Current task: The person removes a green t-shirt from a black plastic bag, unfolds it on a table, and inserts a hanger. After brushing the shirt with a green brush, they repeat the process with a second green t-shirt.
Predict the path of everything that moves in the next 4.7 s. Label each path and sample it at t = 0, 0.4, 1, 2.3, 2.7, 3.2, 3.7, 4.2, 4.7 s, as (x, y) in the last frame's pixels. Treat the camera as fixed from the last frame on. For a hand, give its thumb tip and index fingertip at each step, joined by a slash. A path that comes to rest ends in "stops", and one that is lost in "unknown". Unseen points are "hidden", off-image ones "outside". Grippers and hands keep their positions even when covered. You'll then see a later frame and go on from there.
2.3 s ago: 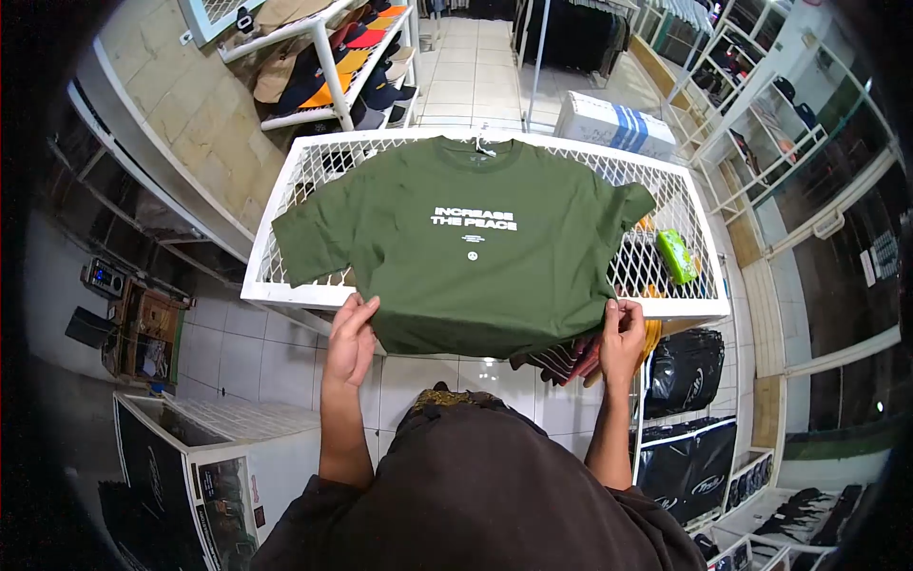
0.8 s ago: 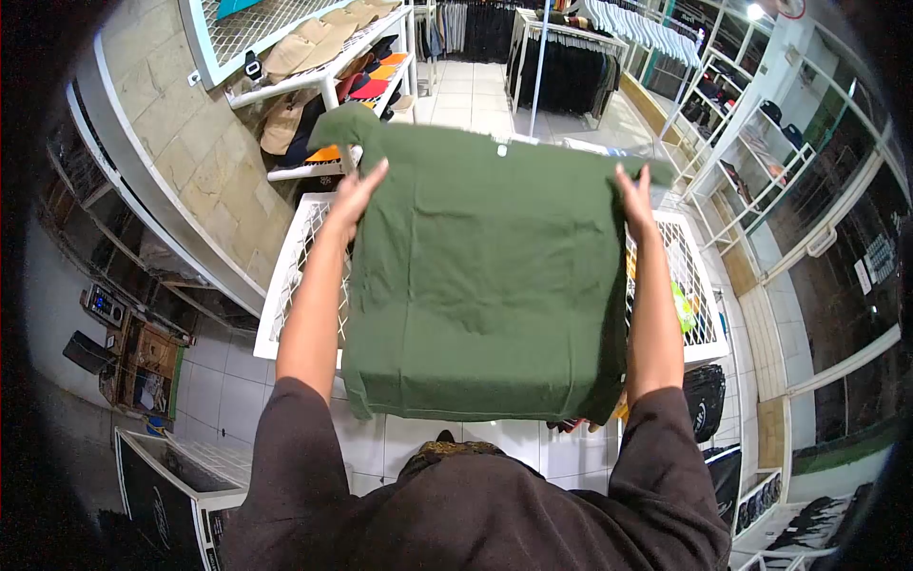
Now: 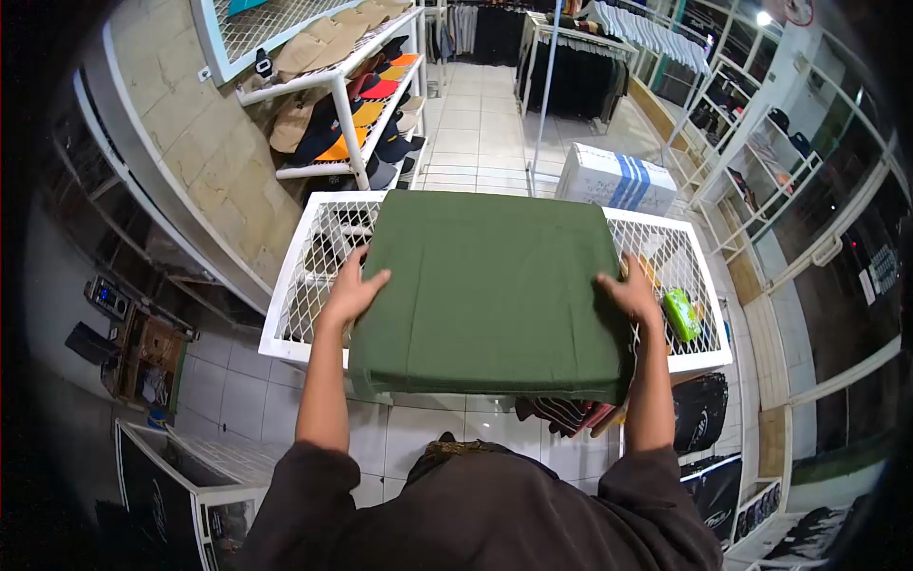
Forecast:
green printed t-shirt: (492, 285) (500, 309) (491, 323) (491, 323) (491, 323) (491, 323) (491, 323) (491, 323) (483, 321)
black plastic hanger: hidden hidden hidden outside outside (449, 515) (506, 407) (499, 411) (494, 425)
left hand: (384, 274)/(366, 250) (354, 393)/(332, 361) (437, 530)/(422, 526) outside outside (441, 526)/(426, 525) (418, 441)/(420, 430) (408, 398)/(409, 377) (395, 392)/(395, 390)
right hand: (599, 277)/(627, 251) (618, 383)/(629, 334) (524, 514)/(496, 503) outside outside (482, 505)/(460, 507) (530, 412)/(532, 391) (521, 426)/(526, 405) (516, 442)/(521, 422)

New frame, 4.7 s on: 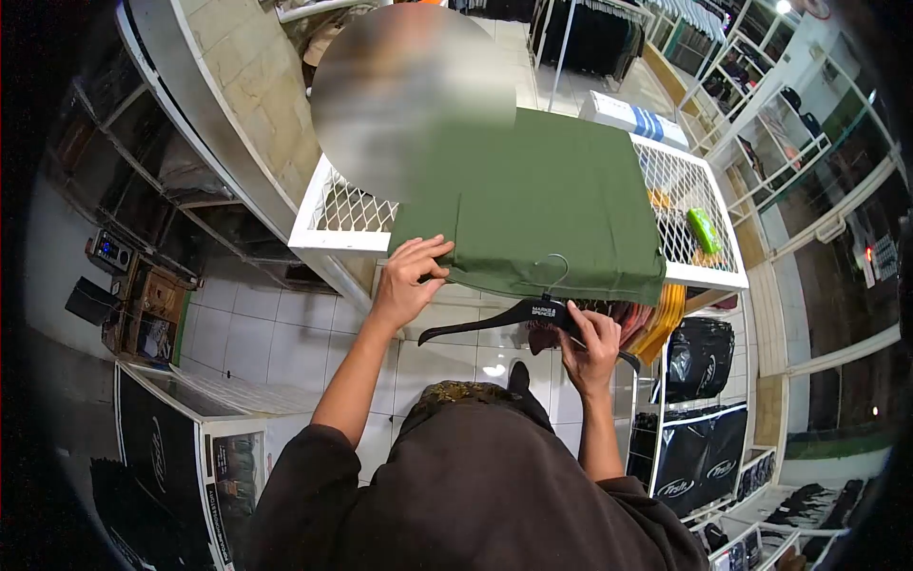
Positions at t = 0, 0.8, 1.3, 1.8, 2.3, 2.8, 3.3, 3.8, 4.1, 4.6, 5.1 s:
green printed t-shirt: (531, 207) (531, 207) (534, 204) (531, 195) (533, 183) (526, 188) stops
black plastic hanger: (542, 311) (534, 318) (516, 335) (556, 275) (631, 286) hidden hidden hidden hidden hidden hidden
left hand: (441, 277)/(441, 274) (439, 281)/(442, 272) (444, 255)/(439, 249) (441, 256)/(439, 250) (465, 258)/(453, 247) (477, 229)/(470, 216) (477, 216)/(464, 204) (499, 226)/(474, 210) (497, 230)/(473, 187) (485, 241)/(460, 190) (416, 251)/(418, 248)
right hand: (562, 333)/(572, 304) (556, 337)/(563, 308) (542, 349)/(545, 324) (592, 284)/(607, 277) (571, 249)/(578, 230) (638, 257)/(635, 239) (652, 305)/(656, 294) (553, 235)/(573, 227) (551, 237)/(579, 199) (557, 255)/(587, 206) (608, 276)/(607, 263)

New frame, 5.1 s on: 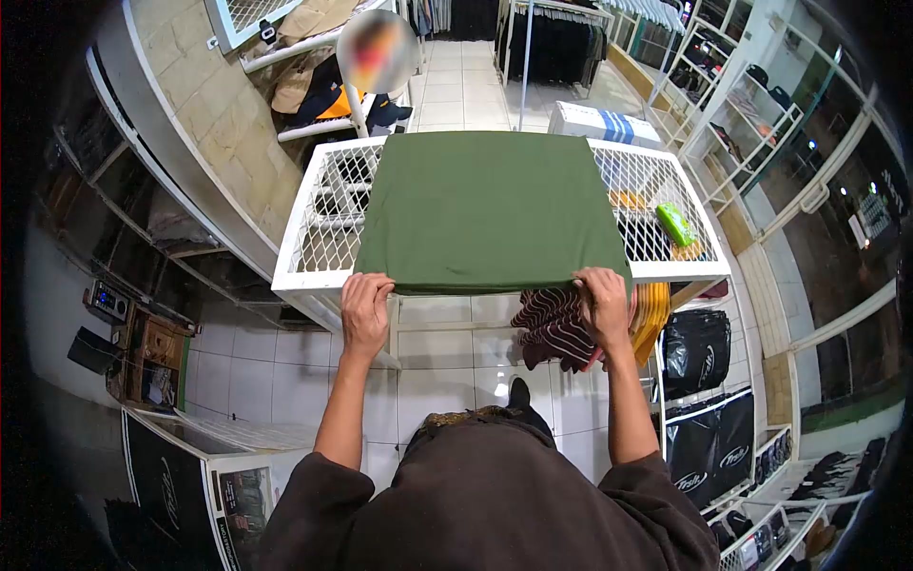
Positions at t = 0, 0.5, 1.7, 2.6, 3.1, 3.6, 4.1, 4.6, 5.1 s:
green printed t-shirt: (489, 211) (485, 239) (483, 210) (480, 240) (479, 214) (478, 225) (477, 234) (468, 222) (473, 212)
left hand: (386, 284)/(387, 281) (425, 306)/(410, 304) (453, 270)/(414, 209) (399, 340)/(394, 338) (454, 276)/(428, 243) (449, 288)/(428, 209) (455, 303)/(430, 238) (453, 286)/(426, 236) (440, 235)/(419, 220)
right hand: (577, 284)/(574, 273) (555, 285)/(569, 288) (520, 270)/(546, 209) (551, 321)/(558, 319) (527, 266)/(546, 242) (526, 277)/(548, 209) (530, 278)/(552, 239) (488, 156)/(490, 154) (475, 123)/(475, 124)

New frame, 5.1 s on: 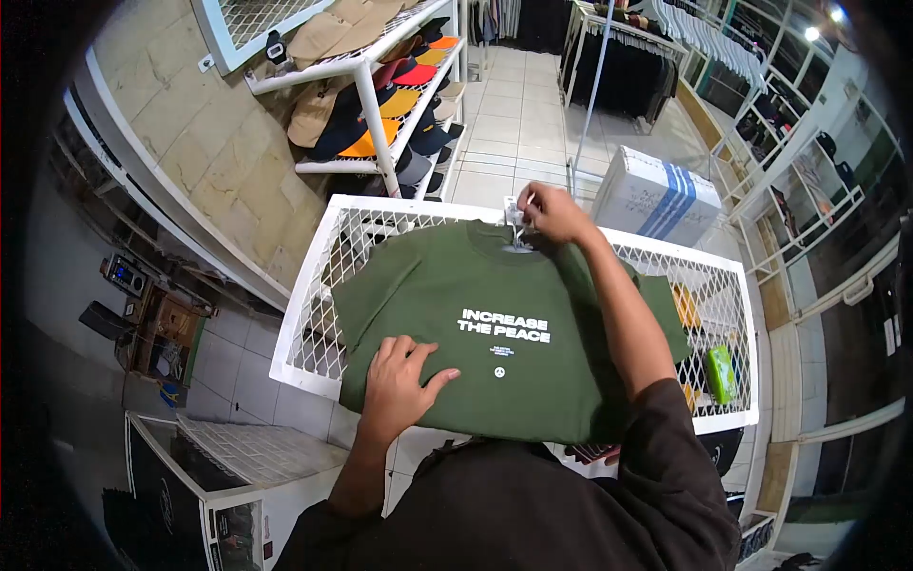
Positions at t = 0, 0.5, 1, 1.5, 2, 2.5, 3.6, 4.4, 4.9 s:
green printed t-shirt: (499, 340) (503, 339) (502, 338) (502, 338) (499, 359) (496, 510) (643, 570) (607, 541) (636, 534)
black plastic hanger: hidden (511, 196) (511, 200) (510, 199) (543, 188) (625, 421) (710, 512) (608, 503) (647, 503)
bright green brush: (720, 374) (720, 374) (720, 374) (720, 374) (720, 374) (720, 374) (720, 374) (734, 453) (730, 526)
left hand: (454, 375)/(433, 347) (492, 216)/(483, 193) (489, 217)/(480, 200) (487, 215)/(478, 199) (502, 216)/(497, 180) (545, 443)/(555, 410) (683, 542)/(709, 533) (621, 509)/(606, 496) (657, 504)/(642, 499)
right hand: (525, 206)/(525, 205) (525, 159)/(530, 147) (503, 224)/(518, 234) (536, 250)/(546, 245) (566, 267)/(573, 268) (619, 473)/(627, 467) (719, 518)/(731, 511) (725, 459)/(759, 437) (724, 522)/(749, 529)

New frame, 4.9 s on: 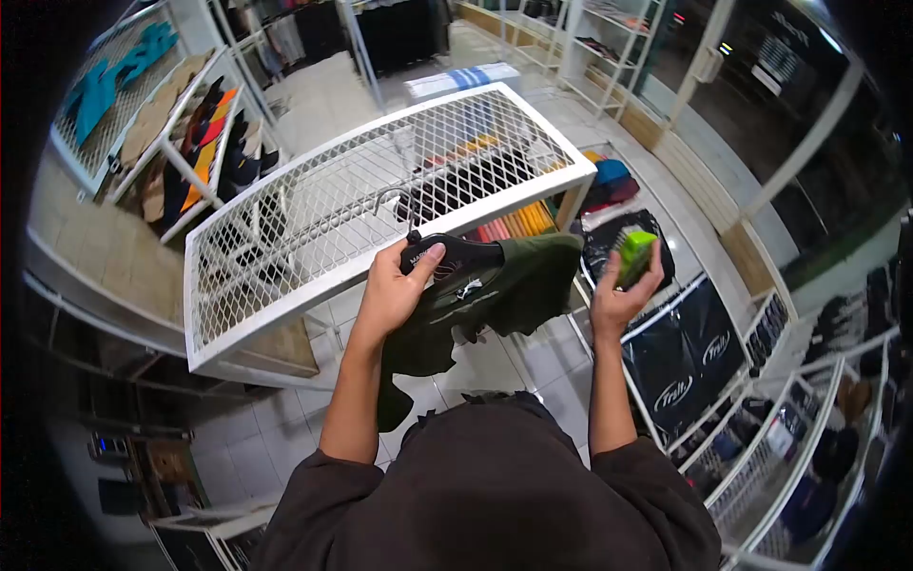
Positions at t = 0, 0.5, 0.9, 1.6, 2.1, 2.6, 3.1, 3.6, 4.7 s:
green printed t-shirt: (471, 297) (435, 350) (421, 370) (416, 377) (406, 386) (412, 403) (430, 396) (405, 380) (415, 383)
black plastic hanger: (439, 254) (413, 302) (402, 311) (401, 324) (408, 341) (400, 369) (412, 396) (413, 404) (423, 406)
bright green brush: (635, 257) (594, 335) (544, 341) (524, 359) (489, 355) (513, 355) (572, 352) (583, 356) (587, 362)
left hand: (444, 245)/(439, 257) (411, 302)/(414, 306) (401, 313)/(405, 314) (399, 324)/(402, 323) (399, 336)/(402, 331) (398, 380)/(404, 363) (382, 390)/(405, 378) (383, 396)/(409, 391) (391, 398)/(418, 393)
right hand: (614, 253)/(656, 241) (576, 332)/(615, 326) (525, 344)/(560, 334) (500, 366)/(542, 350) (477, 371)/(495, 348) (501, 362)/(531, 334) (560, 360)/(586, 332) (566, 366)/(591, 341) (574, 376)/(596, 352)

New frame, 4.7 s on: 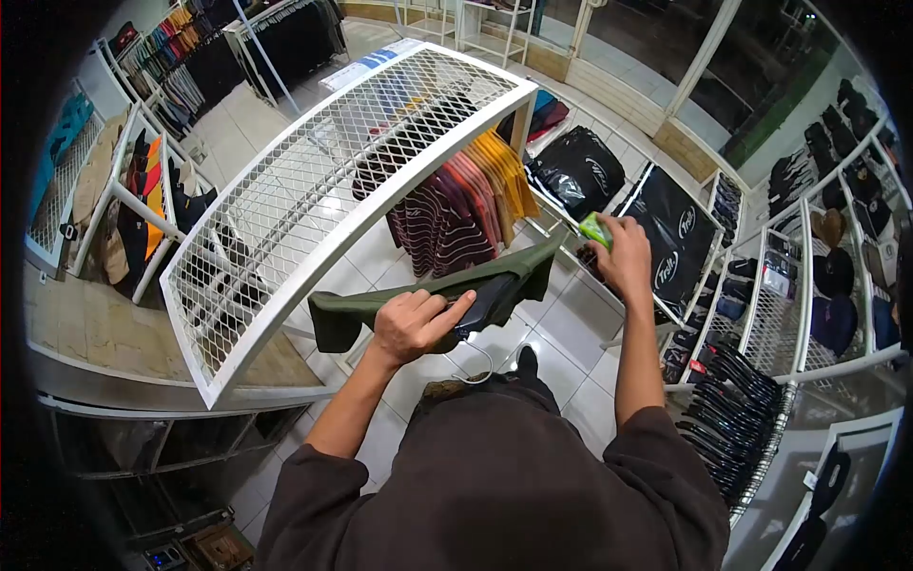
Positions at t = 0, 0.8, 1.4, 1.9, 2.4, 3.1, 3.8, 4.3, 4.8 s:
green printed t-shirt: (464, 285) (495, 300) (540, 308) (540, 269) (506, 271) (487, 303) (471, 302) (443, 295) (448, 287)
black plastic hanger: (479, 305) (515, 309) (565, 239) (515, 214) (477, 226) (461, 260) (473, 310) (472, 313) (456, 304)
bright green brush: (595, 231) (638, 262) (592, 311) (665, 236) (590, 222) (573, 244) (587, 229) (527, 258) (573, 220)
left hand: (443, 316)/(472, 292) (483, 320)/(513, 300) (588, 263)/(560, 218) (503, 213)/(504, 217) (462, 224)/(468, 241) (473, 273)/(466, 267) (440, 319)/(475, 292) (440, 320)/(473, 299) (429, 317)/(455, 292)
right hand: (591, 243)/(601, 217) (632, 270)/(642, 241) (562, 330)/(585, 290) (650, 229)/(685, 228) (574, 232)/(610, 206) (561, 262)/(598, 215) (587, 232)/(611, 198) (528, 273)/(530, 230) (567, 229)/(586, 199)

